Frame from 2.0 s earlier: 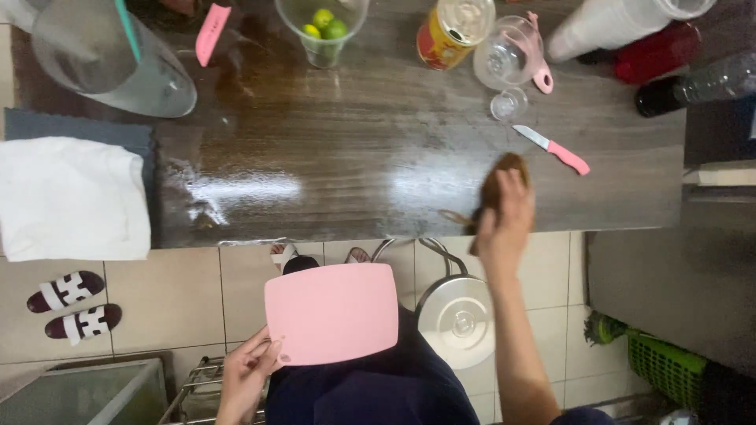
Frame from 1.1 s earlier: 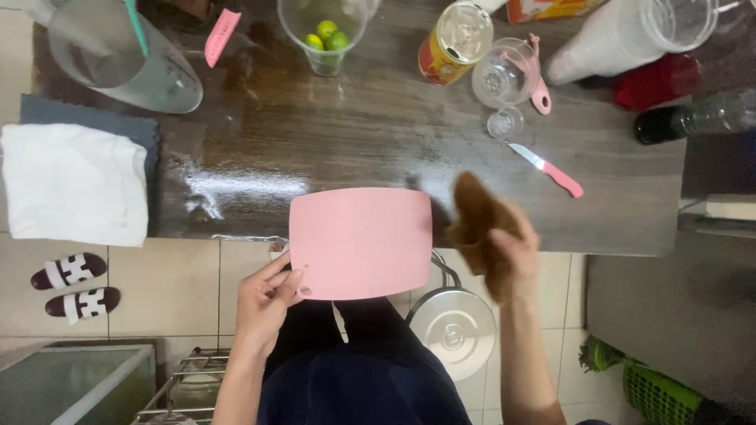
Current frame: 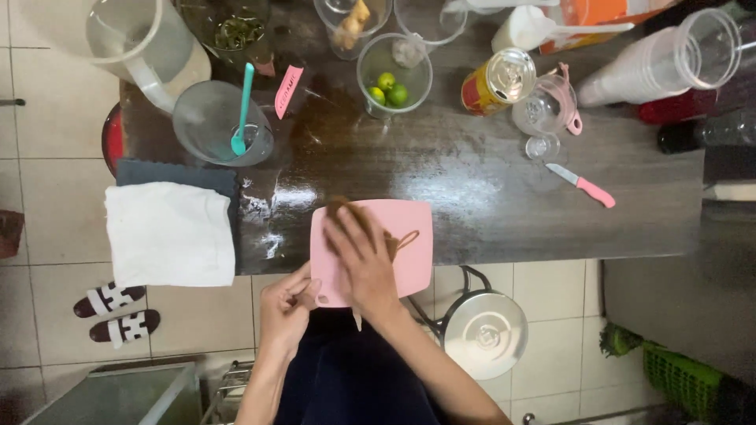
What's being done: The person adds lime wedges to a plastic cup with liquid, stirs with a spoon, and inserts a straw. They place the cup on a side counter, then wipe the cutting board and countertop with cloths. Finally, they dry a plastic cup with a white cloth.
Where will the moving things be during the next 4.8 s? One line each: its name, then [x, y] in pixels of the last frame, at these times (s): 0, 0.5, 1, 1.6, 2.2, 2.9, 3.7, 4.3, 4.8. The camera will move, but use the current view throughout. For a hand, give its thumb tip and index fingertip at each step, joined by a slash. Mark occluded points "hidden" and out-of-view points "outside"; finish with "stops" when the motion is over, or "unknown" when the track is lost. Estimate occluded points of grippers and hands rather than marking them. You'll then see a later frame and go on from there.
pink cutting board: [380, 248] [338, 238] [321, 283] [343, 270] [406, 270] [383, 223] [404, 215] stops
brown cloth: [358, 230] [468, 229] [346, 198] [583, 270] [415, 211] [627, 245] [531, 215] stops
pink-handled knife: [581, 183] [581, 183] [581, 183] [581, 183] [581, 183] [581, 183] [583, 187] [614, 253] [570, 240]
left hand: [320, 283]/[314, 256] [288, 279]/[275, 255] [273, 311]/[265, 288] [289, 298]/[279, 273] [359, 293]/[353, 275] [340, 252]/[328, 232] [379, 254]/[359, 223] [462, 264]/[468, 257] [433, 268]/[434, 257]
right hand: [339, 253]/[328, 222] [463, 237]/[464, 211] [344, 212]/[314, 191] [588, 270]/[606, 250] [410, 236]/[403, 208] [642, 242]/[662, 222] [592, 198]/[602, 199] [624, 265]/[622, 263] [587, 262]/[587, 270]

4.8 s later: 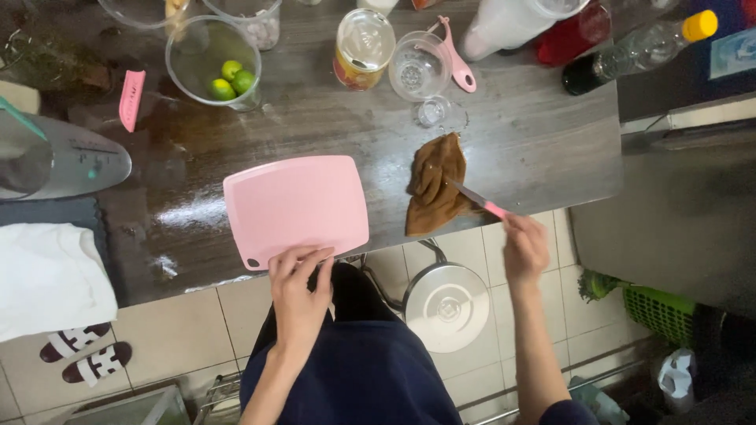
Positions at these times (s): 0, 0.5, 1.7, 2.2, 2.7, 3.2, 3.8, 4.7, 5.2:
pink cutting board: [297, 211] [293, 210] [293, 210] [293, 210] [293, 210] [293, 210] [293, 210] [293, 209] [313, 204]
brown cloth: [437, 184] [437, 175] [211, 299] [146, 308] [171, 241] [172, 242] [161, 240] [154, 240] [154, 240]
pink-handled knife: [484, 203] [511, 185] [295, 250] [193, 272] [198, 211] [209, 181] [232, 204] [343, 113] [379, 115]
left hand: [331, 261]/[330, 249] [445, 216]/[428, 158] [167, 321]/[101, 286] [65, 313]/[49, 272] [135, 270]/[139, 242] [150, 251]/[130, 215] [162, 222]/[140, 200] [275, 258]/[256, 221] [295, 245]/[273, 209]
right hand: [504, 222]/[506, 231] [490, 200]/[498, 190] [273, 292]/[290, 289] [131, 286]/[171, 288] [173, 231]/[190, 243] [175, 212]/[190, 193] [235, 219]/[231, 205] [358, 119]/[343, 102] [384, 127]/[386, 109]

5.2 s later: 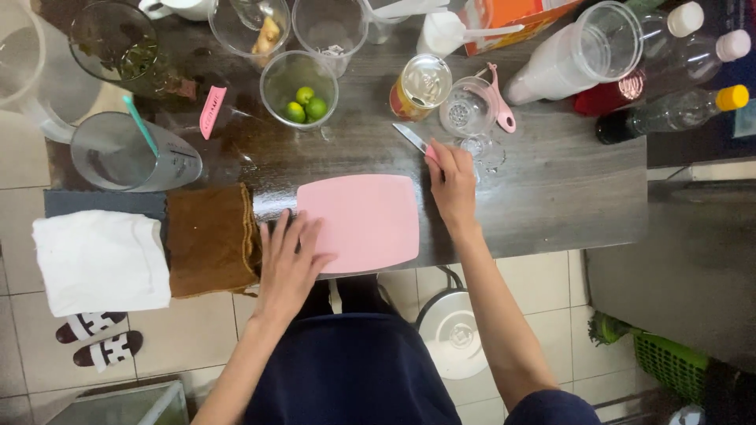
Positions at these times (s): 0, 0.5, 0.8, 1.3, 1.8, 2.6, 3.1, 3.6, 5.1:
pink cutting board: [358, 223] [356, 224] [360, 206] [361, 209] [361, 199] stops
clear plastic cup of limes: [301, 94] [297, 95] [288, 92] [368, 140] [560, 164] [547, 132] stops
frosted shaker cup with teal spoon: [135, 153] [135, 153] [135, 153] [135, 153] [135, 153] [135, 153] [135, 153] [135, 153] [183, 182]
left hand: [336, 259]/[321, 223] [332, 126]/[263, 91] [319, 120]/[266, 92] [382, 170]/[351, 122] [376, 230]/[364, 182] [363, 257]/[353, 220] [343, 251]/[341, 236] [360, 261]/[348, 247] [220, 179]/[127, 165]
right hand: [427, 158]/[431, 142] [360, 243]/[353, 225] [357, 229]/[349, 203] [409, 167]/[407, 145] [580, 188]/[585, 169] [568, 144]/[560, 139] [605, 181]/[612, 180] [621, 197]/[643, 197] [246, 227]/[260, 169]

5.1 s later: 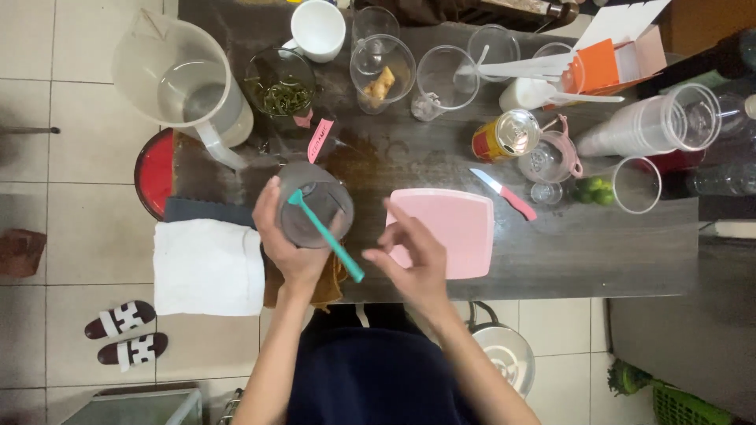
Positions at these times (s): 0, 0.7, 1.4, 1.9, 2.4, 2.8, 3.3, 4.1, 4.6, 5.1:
frosted shaker cup with teal spoon: [311, 205] [271, 184] [268, 173] stops
empty clear plastic cup: [671, 122] [671, 122] [671, 122] [671, 122] [671, 122] [671, 122] [678, 120] [563, 218] [394, 324] [266, 330]
left hand: [339, 205]/[277, 188] [312, 189]/[231, 173] [313, 176]/[228, 169] [386, 277]/[381, 280] [419, 295]/[403, 267] [420, 279]/[400, 257] [444, 280]/[439, 268] [478, 280]/[463, 250] [406, 323]/[342, 303] [307, 346]/[255, 308]
right hand: [364, 251]/[389, 201] [353, 238]/[370, 197] [398, 229]/[415, 200] [466, 223]/[463, 230] [513, 241]/[510, 245] [614, 218]/[616, 218] [680, 148]/[680, 141] [620, 221]/[653, 250] [426, 348]/[420, 348] [390, 312]/[386, 293]

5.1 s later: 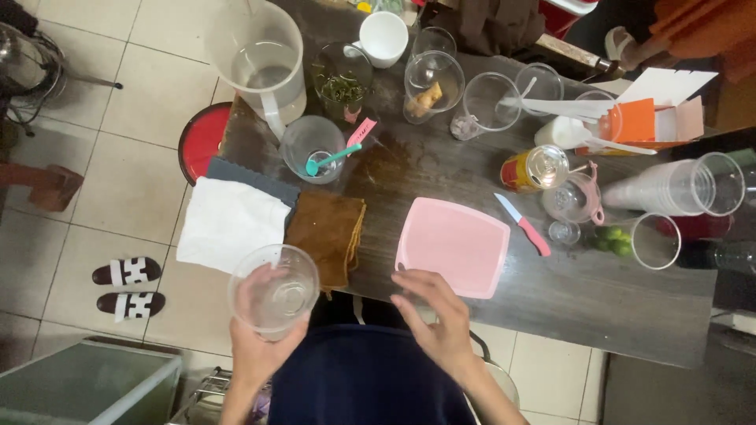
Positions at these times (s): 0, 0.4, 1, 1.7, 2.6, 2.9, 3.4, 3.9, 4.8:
empty clear plastic cup: [274, 290] [337, 279] [300, 298] [218, 323] [263, 267] [280, 253] [302, 244] [302, 257] [292, 254]
white cloth: [232, 224] [232, 224] [232, 224] [227, 228] [391, 283] [420, 283] [419, 280] [414, 273] [400, 275]
left hand: [308, 315]/[270, 267] [353, 314]/[318, 271] [322, 330]/[291, 276] [239, 328]/[197, 297] [256, 297]/[247, 247] [266, 285]/[265, 236] [270, 261]/[293, 224] [291, 286]/[275, 231] [304, 270]/[242, 206]
right hand: [394, 299]/[395, 279] [334, 337]/[361, 260] [318, 349]/[318, 271] [262, 216]/[274, 204] [419, 290]/[409, 262] [451, 282]/[437, 261] [449, 282]/[434, 266] [445, 267]/[426, 249] [432, 264]/[413, 240]

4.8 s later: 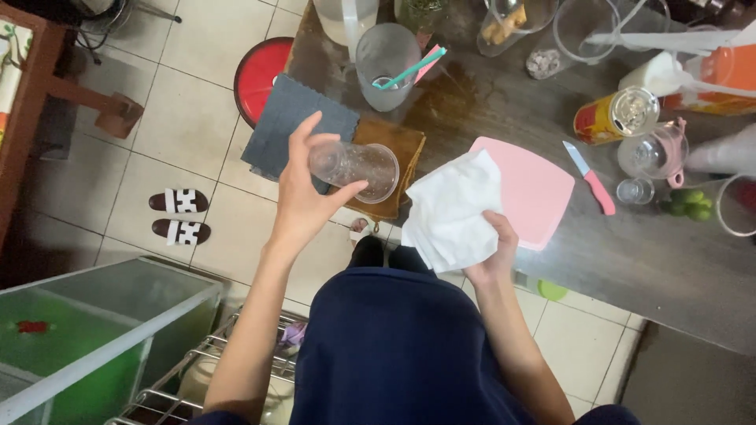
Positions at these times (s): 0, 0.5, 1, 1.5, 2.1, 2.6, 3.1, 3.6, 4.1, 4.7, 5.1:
empty clear plastic cup: [357, 169] [315, 167] [322, 173] [355, 214] [342, 238] [359, 280] [332, 309] [359, 298] [385, 297] [325, 345] [355, 291]
white cloth: [454, 213] [407, 184] [358, 201] [334, 206] [332, 246] [334, 261] [296, 335] [346, 284] [404, 286] [274, 380] [328, 308]
left hand: [367, 186]/[316, 110] [273, 138]/[292, 141] [344, 161]/[295, 135] [391, 216]/[349, 173] [332, 257]/[334, 167] [364, 275]/[334, 236] [327, 334]/[334, 251] [333, 307]/[313, 266] [267, 363]/[307, 227] [321, 340]/[328, 288] [267, 308]/[306, 215]
right hand: [487, 205]/[468, 183] [413, 224]/[439, 182] [342, 273]/[352, 228] [346, 306]/[330, 245] [360, 327]/[323, 226] [375, 349]/[366, 305] [399, 377]/[362, 261] [430, 364]/[388, 294] [486, 334]/[435, 307] [387, 413]/[351, 330] [401, 381]/[361, 264]

